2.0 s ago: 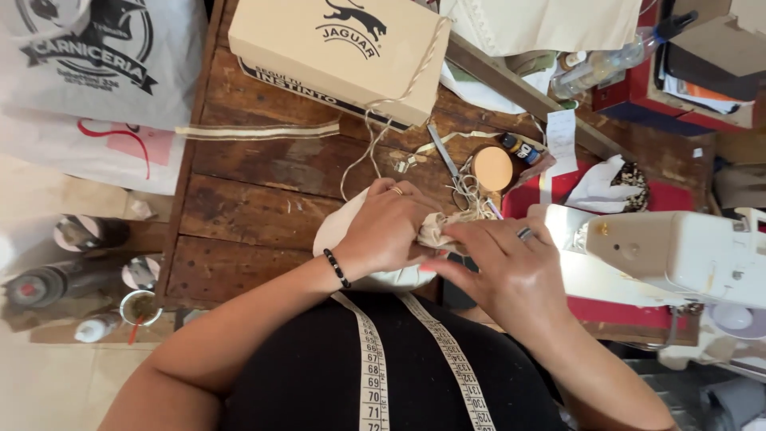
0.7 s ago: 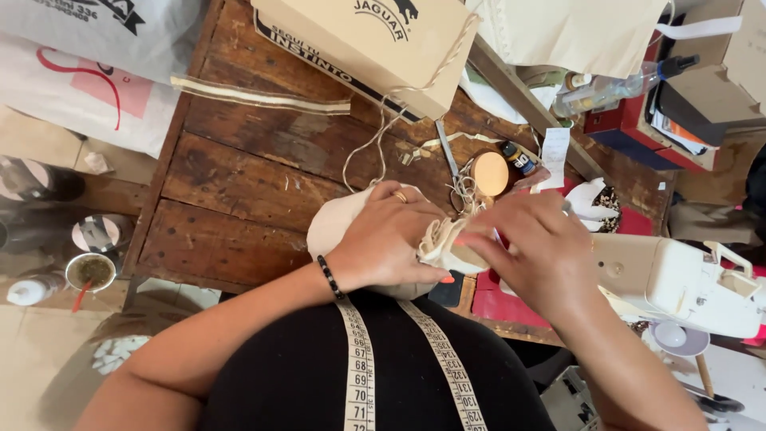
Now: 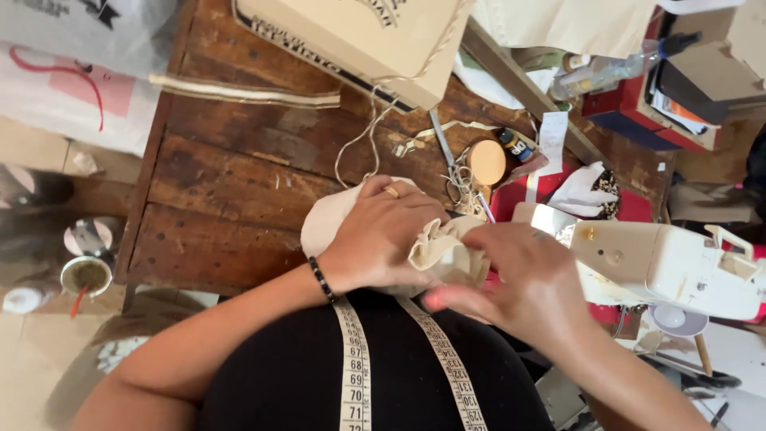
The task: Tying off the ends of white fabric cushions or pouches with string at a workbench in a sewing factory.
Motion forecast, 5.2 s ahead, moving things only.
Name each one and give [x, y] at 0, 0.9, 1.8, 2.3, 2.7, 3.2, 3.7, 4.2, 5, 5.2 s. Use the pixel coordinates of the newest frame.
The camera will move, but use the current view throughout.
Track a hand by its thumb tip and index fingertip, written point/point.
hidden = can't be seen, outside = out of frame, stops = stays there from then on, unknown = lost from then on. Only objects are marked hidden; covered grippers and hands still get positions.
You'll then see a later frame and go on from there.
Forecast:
white stuffed fabric cushion: [369, 239] [376, 242] [377, 246] [383, 244] [400, 255] [398, 253] [300, 167] [329, 201] [367, 291] [370, 301]
left hand: [450, 289]/[446, 234] [440, 279]/[432, 236] [452, 291]/[431, 256] [446, 269]/[437, 254] [449, 277]/[461, 244] [447, 265]/[455, 250] [177, 77]/[218, 97] [235, 129]/[259, 142] [430, 327]/[427, 285] [419, 375]/[424, 302]
right hand: [438, 306]/[476, 246] [437, 221]/[439, 215] [463, 290]/[450, 262] [452, 263]/[468, 254] [432, 277]/[436, 278] [419, 272]/[420, 267] [456, 231]/[441, 191] [393, 254]/[404, 201] [414, 301]/[420, 283] [427, 319]/[424, 301]

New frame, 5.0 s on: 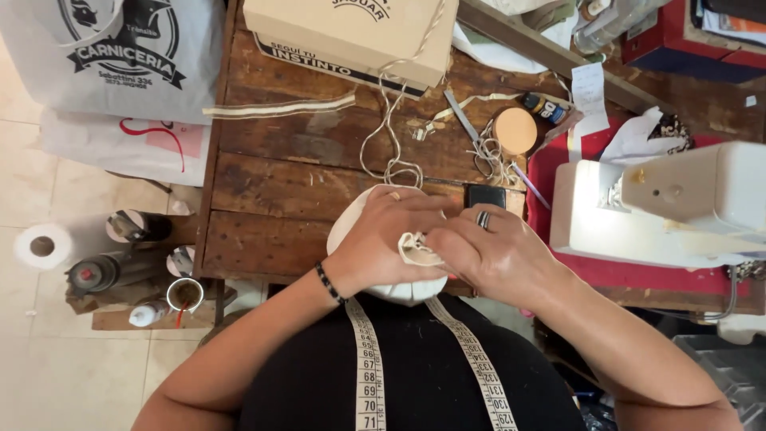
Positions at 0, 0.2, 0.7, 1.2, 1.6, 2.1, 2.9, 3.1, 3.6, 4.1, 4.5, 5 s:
white stuffed fabric cushion: [385, 249] [384, 252] [391, 240] [393, 251] [412, 250] [431, 245] [436, 257] [443, 251] [432, 253] [423, 241] stops
left hand: [451, 276]/[444, 237] [434, 310]/[439, 251] [462, 289]/[464, 233] [440, 324]/[463, 244] [473, 266]/[469, 241] [478, 264]/[474, 237] [458, 259]/[439, 245] [471, 247]/[445, 241] [456, 239]/[440, 242] [444, 229]/[427, 228] [453, 227]/[443, 230] [437, 235]/[429, 224]
right hand: [432, 254]/[436, 236] [440, 262]/[437, 248] [455, 310]/[438, 215] [461, 317]/[464, 281] [447, 235]/[445, 249] [446, 226]/[448, 215] [477, 241]/[482, 238] [478, 256]/[490, 237] [456, 286]/[458, 286] [471, 230]/[462, 237] [485, 277]/[482, 259] [452, 186]/[441, 169]

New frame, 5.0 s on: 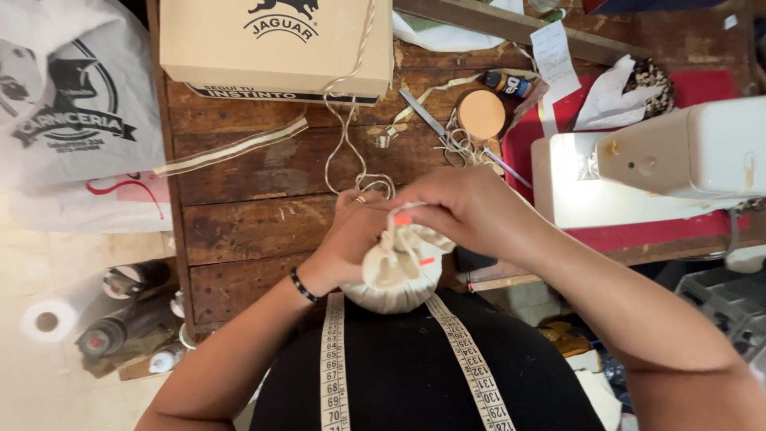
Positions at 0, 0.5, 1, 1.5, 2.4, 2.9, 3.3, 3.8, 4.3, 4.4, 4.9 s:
white stuffed fabric cushion: [393, 269] [335, 230] [303, 207] [342, 281] [372, 278] [380, 290] [378, 286] [375, 292] [370, 276] [370, 275] [363, 286]
long beige string: [345, 140] [345, 140] [345, 140] [345, 140] [345, 140] [345, 140] [345, 140] [345, 140] [345, 140] [345, 140] [353, 159]
short tangled scrap of string: [461, 141] [461, 141] [461, 141] [461, 141] [457, 145] [485, 96] [438, 96] [358, 247] [411, 244] [456, 163] [516, 143]
left hand: [406, 256]/[397, 245] [251, 205]/[268, 214] [254, 201]/[263, 199] [313, 289]/[318, 274] [374, 255]/[377, 269] [391, 272]/[385, 289] [390, 275]/[392, 285] [388, 280]/[379, 295] [390, 283]/[379, 286] [385, 275]/[386, 284] [377, 281]/[374, 293]
right hand: [403, 216]/[389, 199] [417, 270]/[414, 189] [431, 234]/[437, 181] [413, 293]/[399, 250] [472, 149]/[475, 143] [510, 92]/[517, 102] [461, 88]/[459, 98] [363, 253]/[358, 255] [420, 228]/[410, 224] [497, 153]/[503, 121] [426, 147]/[417, 145]

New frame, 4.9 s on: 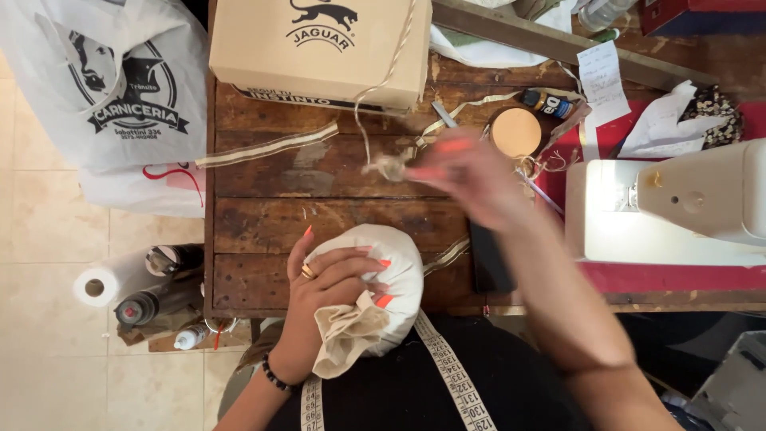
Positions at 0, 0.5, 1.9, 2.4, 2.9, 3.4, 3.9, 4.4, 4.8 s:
white stuffed fabric cushion: [367, 290] [382, 292] [400, 293] [353, 248] [376, 306] [402, 302] [407, 269] [411, 302] [403, 278]
long beige string: [373, 163] [572, 227] [414, 237] [480, 260] [461, 218] [400, 212] [432, 173] [394, 200] [396, 224]
left hand: [382, 286]/[379, 298] [401, 286]/[393, 297] [425, 327]/[415, 300] [355, 213]/[333, 197] [388, 311]/[352, 213] [390, 292]/[353, 234] [396, 232]/[368, 174] [383, 311]/[381, 279] [361, 250]/[358, 227]
right hand: [449, 159]/[439, 155] outside [460, 289]/[449, 283] unknown

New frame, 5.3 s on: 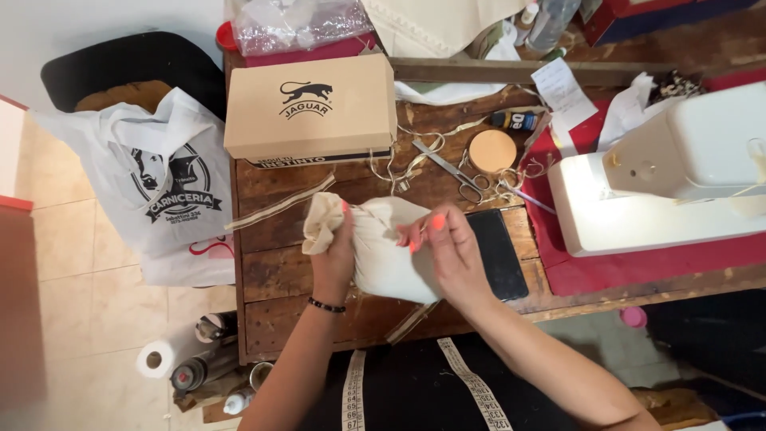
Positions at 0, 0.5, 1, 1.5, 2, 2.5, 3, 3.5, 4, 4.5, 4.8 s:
white stuffed fabric cushion: [390, 250] [406, 231] [524, 219] [454, 244] [394, 223] [408, 315] [407, 308] [410, 315] [427, 151] [439, 281] [358, 281]
long beige string: [389, 213] [366, 246] [381, 192] [399, 130] [384, 159] [363, 193] [361, 197] [346, 238] [363, 219] [400, 172] [372, 188]
left hand: [353, 212]/[344, 204] [356, 201]/[353, 201] [378, 109]/[407, 124] [329, 107]/[349, 102] [387, 213]/[375, 199] [377, 249]/[378, 231] [379, 262]/[386, 241] [393, 351]/[377, 361] [350, 166]/[359, 161] [375, 203]/[385, 178] [358, 239]/[357, 226]
right hand: [430, 221]/[415, 240] [376, 291]/[365, 298] [387, 269]/[370, 272] [436, 135]/[434, 147] [421, 122]/[419, 145] [401, 197]/[399, 224] [442, 192]/[442, 225] [489, 299]/[514, 323] [371, 273]/[362, 281] [442, 132]/[438, 152] [413, 193]/[411, 212]

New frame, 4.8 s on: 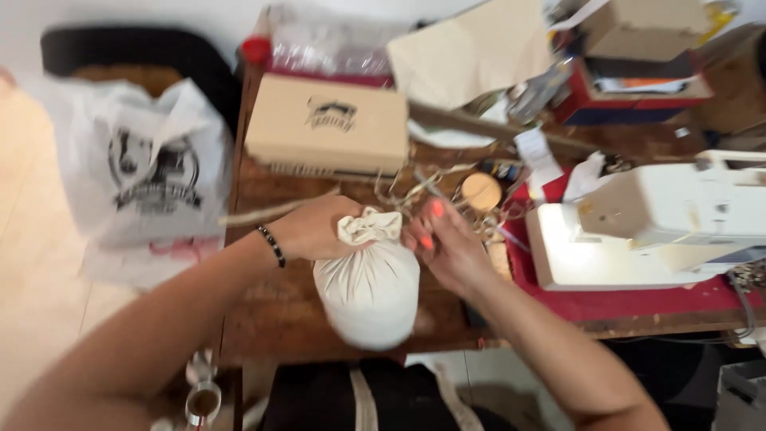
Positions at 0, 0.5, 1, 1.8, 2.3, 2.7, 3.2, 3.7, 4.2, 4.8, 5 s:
white stuffed fabric cushion: [369, 285] [383, 315] [403, 317] [424, 295] [435, 285] [433, 289] [426, 298] [424, 305] stops
long beige string: [395, 201] [367, 221] [365, 218] [377, 206] [393, 213] [393, 212] [384, 218] stops
left hand: [378, 245]/[372, 235] [416, 248]/[405, 247] [432, 258]/[422, 257] [439, 247]/[431, 258] [482, 274]/[475, 278] [462, 250]/[457, 268] [441, 235]/[441, 254] [461, 262]/[448, 271] [456, 252]/[459, 254] [454, 259]/[451, 265] [449, 266]/[444, 271]
right hand: [432, 211]/[426, 228] [444, 255]/[432, 272] [443, 260]/[450, 255] [489, 268]/[468, 264] [482, 261]/[486, 270] [481, 255]/[469, 238] [473, 250]/[467, 239] [463, 262]/[474, 266] [464, 258]/[470, 252] [464, 264]/[458, 262] [465, 263]/[461, 261]

